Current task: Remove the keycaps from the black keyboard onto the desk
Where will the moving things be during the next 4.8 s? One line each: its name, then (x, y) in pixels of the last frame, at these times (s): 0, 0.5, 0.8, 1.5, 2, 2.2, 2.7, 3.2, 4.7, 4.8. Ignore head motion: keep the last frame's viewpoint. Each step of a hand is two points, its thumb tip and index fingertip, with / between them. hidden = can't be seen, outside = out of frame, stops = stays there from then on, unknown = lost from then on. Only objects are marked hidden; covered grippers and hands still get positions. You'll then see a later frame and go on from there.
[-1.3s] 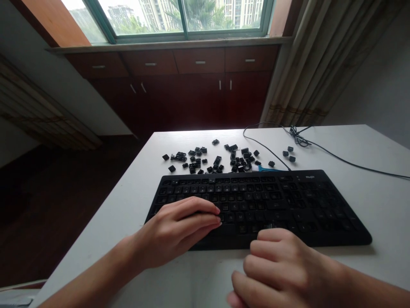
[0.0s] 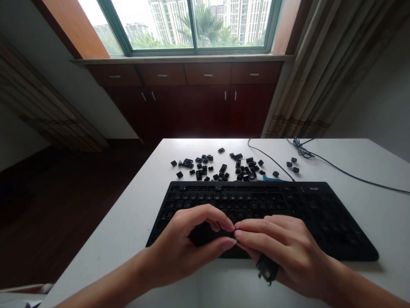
black-handled keycap tool: (268, 268) (323, 171) (326, 172) (324, 171) (327, 171) (326, 170) (328, 170) (326, 171) (357, 192) (373, 199)
black keycap: (234, 233) (269, 203) (284, 191) (306, 172) stops
black keycap: hidden hidden hidden hidden (208, 156) (206, 155) (217, 160) (238, 159) hidden hidden
left hand: (227, 245)/(232, 229) (212, 215)/(218, 208) (214, 216)/(220, 210) (209, 161)/(210, 149) (211, 161)/(213, 160) (215, 159)/(215, 160) (221, 165)/(220, 161) (240, 165)/(240, 159) (310, 236)/(319, 225) (324, 277)/(326, 266)
right hand: (253, 245)/(238, 236) (308, 172)/(317, 168) (311, 173)/(319, 168) (309, 173)/(314, 173) (308, 173)/(315, 172) (307, 173)/(315, 174) (310, 169)/(316, 171) (306, 164)/(306, 160) (328, 187)/(323, 180) (340, 190)/(335, 183)

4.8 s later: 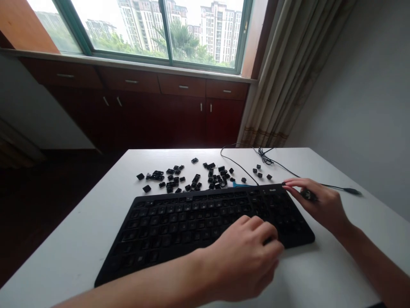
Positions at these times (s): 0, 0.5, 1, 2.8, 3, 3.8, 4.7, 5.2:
black-handled keycap tool: (309, 195) (310, 203) (312, 205) (303, 194) (306, 195) (311, 200) (312, 199) (312, 171)
left hand: (278, 267)/(280, 257) (279, 279)/(273, 270) (279, 278)/(271, 271) unknown
right hand: (290, 190)/(286, 185) (295, 201)/(287, 193) (296, 202)/(287, 197) (290, 194)/(283, 185) (292, 195)/(284, 184) (294, 199)/(287, 193) (295, 201)/(290, 193) (294, 163)/(308, 182)

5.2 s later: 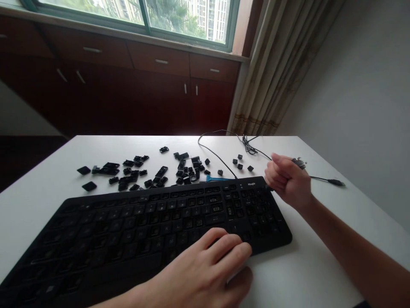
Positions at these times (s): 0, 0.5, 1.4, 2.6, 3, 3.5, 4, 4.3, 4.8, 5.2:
black-handled keycap tool: (296, 165) (286, 171) (284, 179) (287, 182) (287, 162) (293, 160) (269, 176) (269, 179) stops
left hand: (243, 291)/(238, 280) (244, 290)/(237, 280) (243, 299)/(246, 276) (243, 292)/(240, 279) (243, 292)/(242, 278) (243, 287)/(243, 275) (244, 288)/(241, 277) stops
right hand: (276, 155)/(291, 178) (261, 165)/(272, 187) (268, 190)/(269, 184) (269, 189)/(269, 183) (277, 162)/(273, 159) (283, 153)/(278, 159) (255, 191)/(263, 180) (255, 190)/(262, 181) (257, 189)/(266, 187) (255, 190)/(265, 186)

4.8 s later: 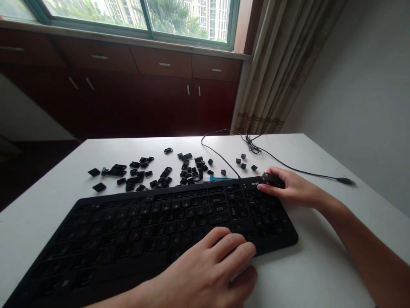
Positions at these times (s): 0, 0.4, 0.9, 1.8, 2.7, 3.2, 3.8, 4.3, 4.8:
black-handled keycap tool: (273, 180) (272, 181) (276, 178) (274, 183) (282, 162) (190, 165) (183, 171) (197, 159) (191, 165)
left hand: (249, 288)/(243, 277) (250, 289)/(244, 277) (248, 293)/(243, 279) (246, 280)/(254, 275) (154, 179)/(159, 173) (131, 173)/(145, 165) (138, 187)/(149, 175) (167, 180)/(176, 172) (176, 183)/(184, 181)
right hand: (261, 189)/(270, 186) (258, 189)/(269, 185) (268, 190)/(272, 186) (262, 193)/(272, 190) (264, 168)/(273, 171) (178, 172)/(190, 171) (175, 182)/(185, 176) (187, 171)/(194, 167) (183, 175)/(190, 173)

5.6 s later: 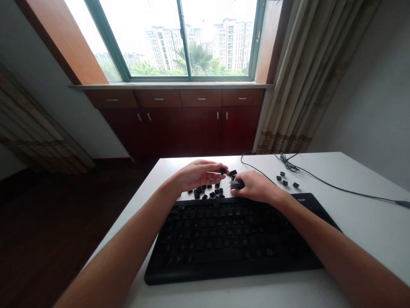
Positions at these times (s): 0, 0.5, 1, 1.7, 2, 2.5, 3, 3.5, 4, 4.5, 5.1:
black-handled keycap tool: (237, 185) (243, 176) (246, 175) (246, 176) (246, 176) (245, 178) (245, 176) (292, 174) (356, 228) (364, 237) (361, 236)
black keycap: (223, 171) (223, 174) (225, 174) (225, 177) (225, 178) (226, 181) (227, 184) (251, 189) hidden hidden hidden
black keycap: hidden hidden (235, 181) (235, 181) (235, 180) (236, 182) (236, 183) (276, 180) (326, 220) hidden hidden
left hand: (222, 165)/(228, 169) (223, 170)/(227, 170) (223, 172)/(228, 171) (224, 183)/(232, 175) (225, 186)/(231, 176) (226, 183)/(231, 178) (227, 182)/(232, 181) (255, 196)/(257, 191) outside outside outside
right hand: (232, 192)/(238, 190) (237, 187)/(237, 181) (237, 187)/(234, 183) (237, 187)/(232, 178) (237, 187)/(231, 179) (237, 190)/(234, 182) (234, 198)/(235, 183) (276, 188)/(275, 179) (330, 227)/(327, 218) (341, 232)/(329, 223) (338, 232)/(328, 225)

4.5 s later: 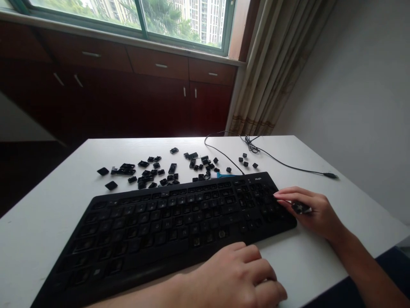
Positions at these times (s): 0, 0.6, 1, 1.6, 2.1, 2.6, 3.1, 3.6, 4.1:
black-handled keycap tool: (301, 208) (299, 207) (299, 205) (298, 203) (299, 206) (302, 176) (288, 181) (302, 182) (296, 239)
black keycap: hidden hidden hidden hidden hidden hidden hidden (265, 234) (255, 220)
left hand: outside/(281, 294) (279, 295)/(276, 284) (277, 294)/(275, 285) (280, 293)/(278, 284) (279, 294)/(274, 283) (281, 298)/(275, 284) (280, 299)/(275, 285) (269, 246)/(272, 232) (256, 220)/(260, 210)
right hand: (285, 206)/(277, 200) (283, 206)/(276, 202) (281, 205)/(277, 202) (280, 204)/(276, 199) (282, 204)/(278, 201) (281, 166)/(295, 193) (266, 177)/(279, 199) (282, 172)/(285, 192) (265, 231)/(258, 217)

